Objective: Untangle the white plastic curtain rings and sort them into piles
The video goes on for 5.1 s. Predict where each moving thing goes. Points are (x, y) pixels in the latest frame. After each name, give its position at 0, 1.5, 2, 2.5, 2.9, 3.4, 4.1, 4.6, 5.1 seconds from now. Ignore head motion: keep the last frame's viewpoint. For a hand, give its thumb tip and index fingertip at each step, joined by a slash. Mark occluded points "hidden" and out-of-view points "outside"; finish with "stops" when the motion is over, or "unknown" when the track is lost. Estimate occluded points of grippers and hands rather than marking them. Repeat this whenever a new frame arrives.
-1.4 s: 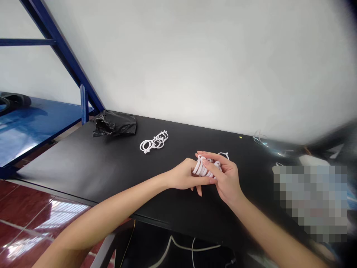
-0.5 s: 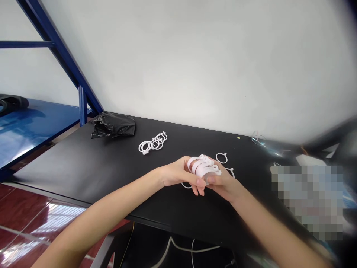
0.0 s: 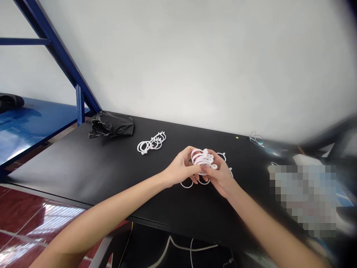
bunch of white curtain rings: (203, 159) (198, 170) (198, 169) (198, 172) (194, 171) (190, 173) (194, 168) (192, 170) (192, 172)
left hand: (205, 168)/(201, 157) (199, 172)/(201, 172) (195, 172)/(198, 171) (194, 173)/(201, 170) (195, 170)/(197, 169) (194, 170)/(194, 168) (196, 168)/(192, 169) (190, 166)/(194, 167) (198, 172)/(202, 169)
right hand: (199, 168)/(202, 154) (191, 180)/(190, 182) (188, 177)/(190, 181) (189, 168)/(187, 180) (200, 163)/(192, 177) (195, 165)/(192, 179) (197, 167)/(206, 181) (197, 163)/(196, 178) (203, 170)/(203, 189)

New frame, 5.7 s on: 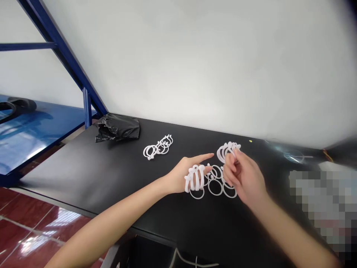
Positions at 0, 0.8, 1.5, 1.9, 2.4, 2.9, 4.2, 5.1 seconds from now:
bunch of white curtain rings: (195, 178) (182, 166) (193, 177) (197, 174) (199, 176) (202, 174) (159, 135) (155, 141)
small bunch of white curtain rings: (228, 152) (174, 147) stops
left hand: (215, 171)/(215, 156) (203, 160)/(201, 171) (206, 163)/(211, 168) (199, 175)/(206, 173) (208, 175)/(210, 172) (198, 171)/(204, 173) (154, 137)/(153, 144) (196, 184)/(202, 175)
right hand: (231, 148)/(231, 165) (183, 148)/(181, 146) (190, 194)/(195, 183) (194, 186)/(194, 186) (188, 191)/(195, 191) (195, 184)/(195, 186) (228, 154)/(221, 153) (236, 180)/(235, 175)

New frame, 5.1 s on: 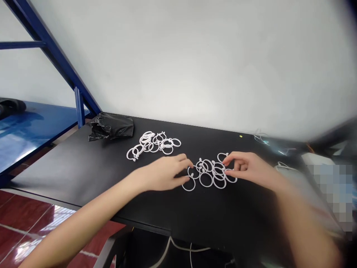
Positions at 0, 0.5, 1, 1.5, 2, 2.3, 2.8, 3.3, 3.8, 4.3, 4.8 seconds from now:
bunch of white curtain rings: (212, 173) (212, 168) (212, 160) (200, 162) (196, 161) (195, 163) (194, 164) (195, 167) (194, 167) (194, 172) (193, 170)
left hand: (187, 177)/(193, 169) (183, 178)/(192, 174) (189, 164)/(192, 150) (194, 160)/(192, 151) (194, 162)/(196, 152) (197, 169)/(195, 153) (200, 170)/(197, 156) (199, 170)/(202, 159) (196, 167)/(200, 159) (199, 172)/(210, 170) (190, 162)/(209, 163)
right hand: (224, 172)/(224, 168) (218, 174)/(215, 172) (212, 161)/(213, 154) (205, 165)/(207, 156) (199, 171)/(199, 162) (201, 170)/(201, 166) (200, 171)/(200, 169) (191, 180)/(194, 155) (194, 176)/(195, 160) (192, 181)/(193, 159) (197, 176)/(193, 167)

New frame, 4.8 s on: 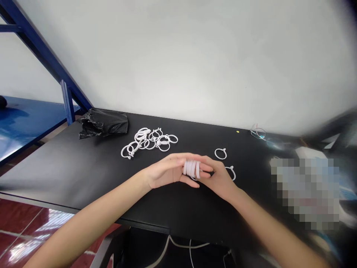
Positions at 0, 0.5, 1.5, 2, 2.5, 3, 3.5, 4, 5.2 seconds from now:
bunch of white curtain rings: (191, 169) (182, 152) (186, 158) (183, 156) (186, 158) (192, 159) (204, 178) (205, 176) (191, 168)
left hand: (187, 158)/(206, 159) (178, 137)/(190, 140) (183, 143)/(195, 146) (184, 145)/(189, 144) (190, 152)/(193, 148) (201, 174)/(207, 173) (212, 211)/(202, 209) (209, 198)/(188, 192) (183, 171)/(198, 158)
right hand: (195, 172)/(190, 164) (198, 166)/(192, 168) (206, 157)/(203, 148) (202, 159)/(202, 164) (200, 161)/(196, 163) (197, 166)/(191, 166) (191, 176)/(183, 175) (196, 172)/(197, 171) (186, 179)/(192, 169)

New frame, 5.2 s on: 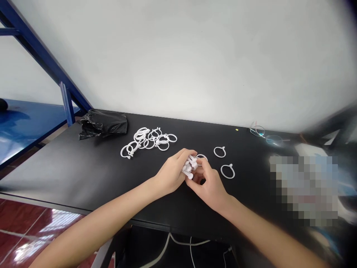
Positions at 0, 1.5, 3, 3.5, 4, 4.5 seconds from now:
bunch of white curtain rings: (190, 167) (186, 171) (189, 176) (189, 172) (190, 178) (187, 176)
left hand: (182, 169)/(197, 156) (201, 172)/(204, 161) (200, 185)/(209, 165) (197, 174)/(202, 160) (198, 182)/(208, 170) (199, 178)/(207, 165)
right hand: (185, 178)/(191, 168) (188, 183)/(188, 177) (182, 183)/(184, 185) (181, 183)/(184, 182) (179, 186)/(186, 187) (186, 182)/(182, 186)

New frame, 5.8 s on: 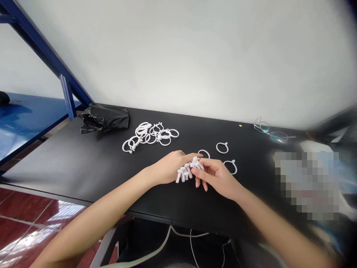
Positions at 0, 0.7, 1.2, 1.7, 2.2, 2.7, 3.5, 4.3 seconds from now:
bunch of white curtain rings: (189, 170) (187, 172) (188, 172) (185, 168) (182, 164) (186, 165) (192, 165) (154, 133)
small bunch of white curtain rings: hidden (202, 168) (214, 135) (171, 133) stops
left hand: (194, 170)/(203, 160) (199, 176)/(207, 160) (199, 159)/(206, 154) (200, 154)/(209, 159) (195, 159)/(200, 155) (188, 163)/(197, 151) (191, 167)/(190, 174) (151, 134)/(147, 138)
right hand: (191, 171)/(192, 177) (200, 171)/(204, 190) (214, 131)/(207, 144) (175, 139)/(176, 140) (183, 175)/(185, 166) (178, 176)/(182, 175) (193, 168)/(196, 187) (216, 142)/(208, 145)

